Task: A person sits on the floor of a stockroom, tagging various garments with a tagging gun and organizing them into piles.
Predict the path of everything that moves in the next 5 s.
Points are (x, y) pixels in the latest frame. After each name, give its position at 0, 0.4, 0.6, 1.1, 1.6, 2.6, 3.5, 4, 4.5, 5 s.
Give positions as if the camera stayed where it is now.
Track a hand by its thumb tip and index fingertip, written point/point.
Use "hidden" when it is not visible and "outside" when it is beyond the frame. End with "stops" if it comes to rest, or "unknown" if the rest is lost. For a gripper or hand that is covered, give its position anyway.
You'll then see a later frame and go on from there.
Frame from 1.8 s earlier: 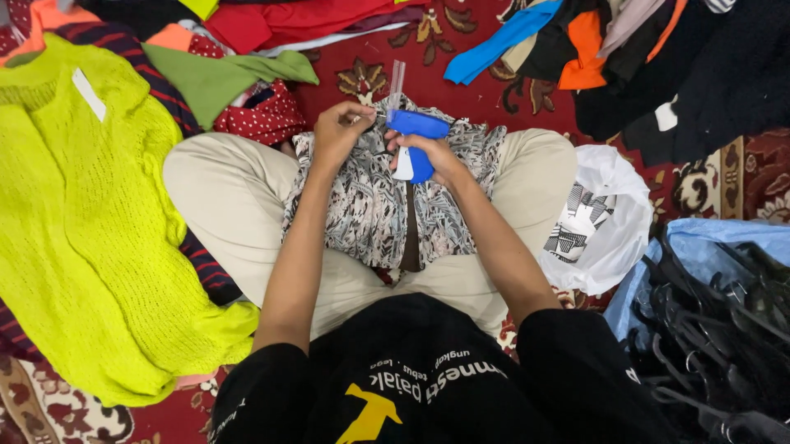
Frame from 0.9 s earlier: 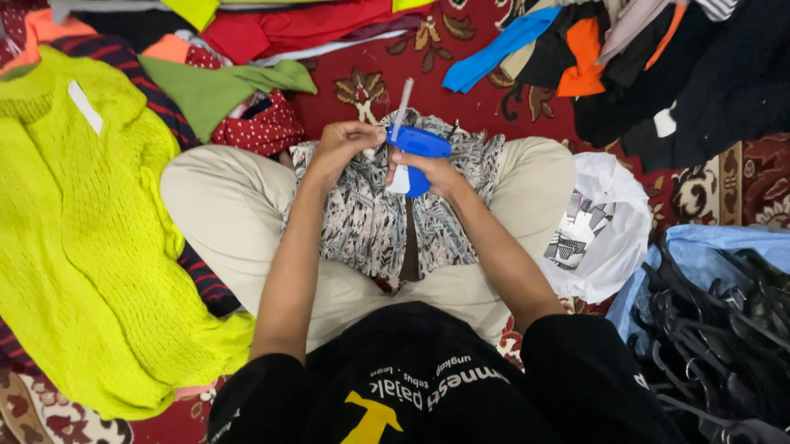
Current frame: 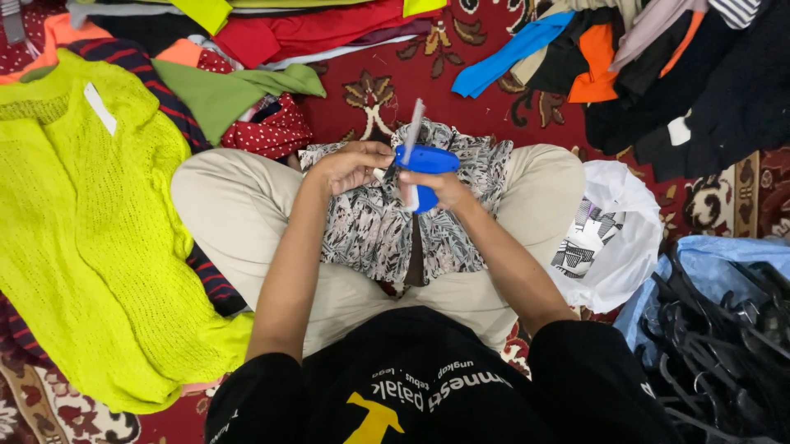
blue tagging gun: (426, 168) (421, 158) (422, 156) (420, 168) (428, 150) (438, 141) (453, 105) stops
striped hang tag: hidden hidden hidden hidden hidden hidden hidden (398, 150) (396, 128) (400, 124)
left hand: (393, 162)/(390, 154) (380, 138)/(367, 129) (368, 132)/(374, 120) (361, 126)/(361, 114) (370, 127)/(371, 116) (386, 141)/(391, 126) (369, 135)/(373, 114) (367, 135)/(370, 117) (373, 126)/(370, 116) (378, 128)/(376, 118)
right hand: (397, 174)/(411, 177) (392, 157)/(397, 158) (396, 158)/(401, 162) (388, 176)/(396, 177) (401, 148)/(406, 155) (404, 149)/(416, 141) (440, 131)/(476, 99) (402, 149)/(400, 146) (403, 140)/(406, 134) (410, 135)/(408, 127)

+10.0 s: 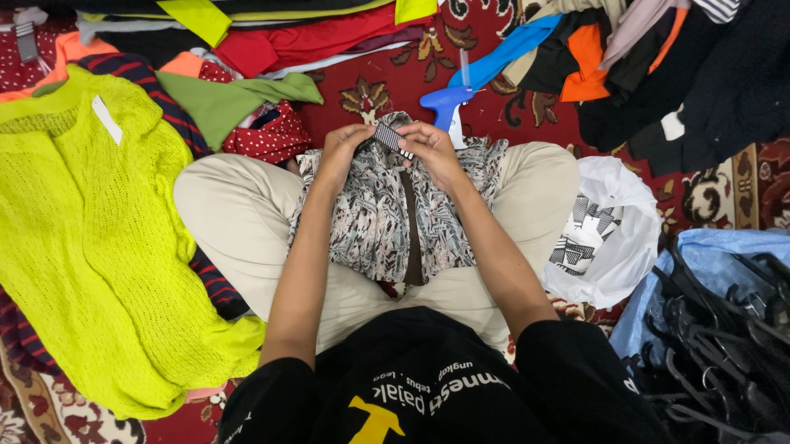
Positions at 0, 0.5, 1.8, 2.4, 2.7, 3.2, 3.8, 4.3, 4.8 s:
left hand: (371, 127)/(373, 128) (373, 130)/(373, 127) (377, 137)/(378, 127) (384, 141)/(388, 135) (388, 144)/(394, 137) (387, 142)/(387, 142) (382, 139)/(382, 138) (386, 145)/(385, 145) (383, 146)/(381, 146)
right hand: (397, 141)/(398, 129) (396, 143)/(396, 131) (398, 138)/(404, 120) (393, 141)/(392, 132) (395, 139)/(394, 135) (392, 144)/(391, 144) stops

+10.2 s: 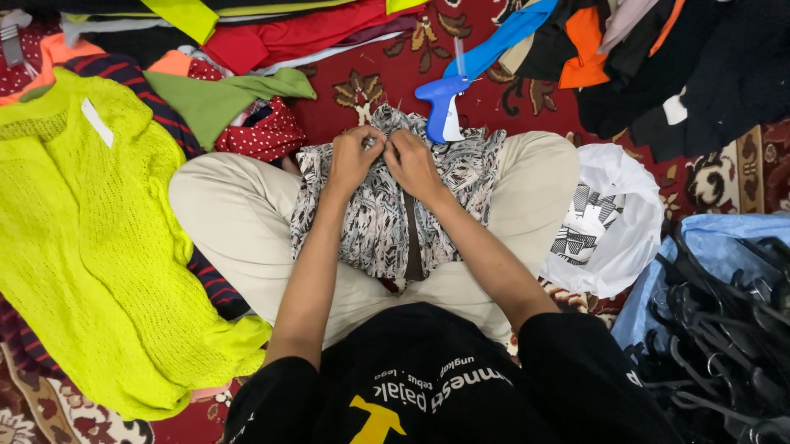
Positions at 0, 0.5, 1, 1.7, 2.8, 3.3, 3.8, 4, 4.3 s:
blue tagging gun: (441, 97) (441, 97) (441, 97) (441, 97) (441, 97) (441, 97) (440, 93) (443, 92) (493, 79)
striped hang tag: hidden hidden (399, 141) (386, 119) (390, 149) hidden hidden hidden hidden
left hand: (383, 141)/(384, 140) (385, 149)/(385, 147) (380, 148)/(378, 146) (380, 128)/(377, 128) (372, 121)/(369, 96) (379, 128)/(380, 107) (340, 120)/(343, 107) stops
right hand: (389, 139)/(389, 149) (387, 153)/(391, 158) (386, 163)/(389, 166) (403, 131)/(384, 103) (389, 135)/(391, 136) (393, 136)/(392, 123) (422, 106)/(462, 73) (436, 115)/(466, 74) (474, 97)/(522, 69)

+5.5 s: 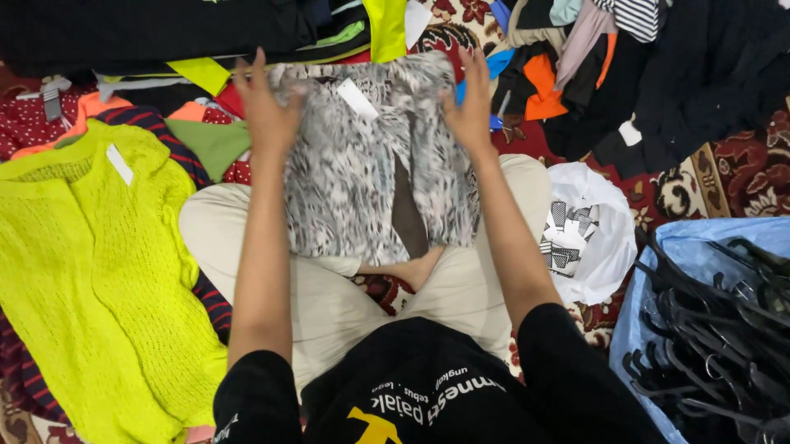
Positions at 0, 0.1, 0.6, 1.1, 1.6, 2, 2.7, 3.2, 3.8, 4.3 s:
black-and-white patterned blouse: (377, 160) (380, 157) (382, 160) (376, 162) (357, 168) (322, 199) (278, 212) (261, 201) (92, 280) (150, 306)
striped hang tag: (358, 100) (355, 101) (355, 116) (355, 116) hidden hidden hidden hidden (116, 160) (85, 176)
left hand: (297, 94)/(260, 51) (317, 117)/(279, 67) (383, 202)/(331, 198) (358, 209)/(356, 214) (293, 177)/(333, 179) (286, 230)/(289, 229) (208, 235)/(238, 224) (220, 217)/(174, 181) (35, 366)/outside (130, 419)/(134, 407)
right hand: (438, 87)/(461, 49) (429, 107)/(451, 71) (422, 157)/(432, 167) (389, 189)/(424, 176) (376, 175)/(394, 177) (325, 226)/(334, 186) (288, 238)/(287, 196) (254, 217)/(257, 179) (131, 326)/(168, 321) (133, 372)/(201, 325)

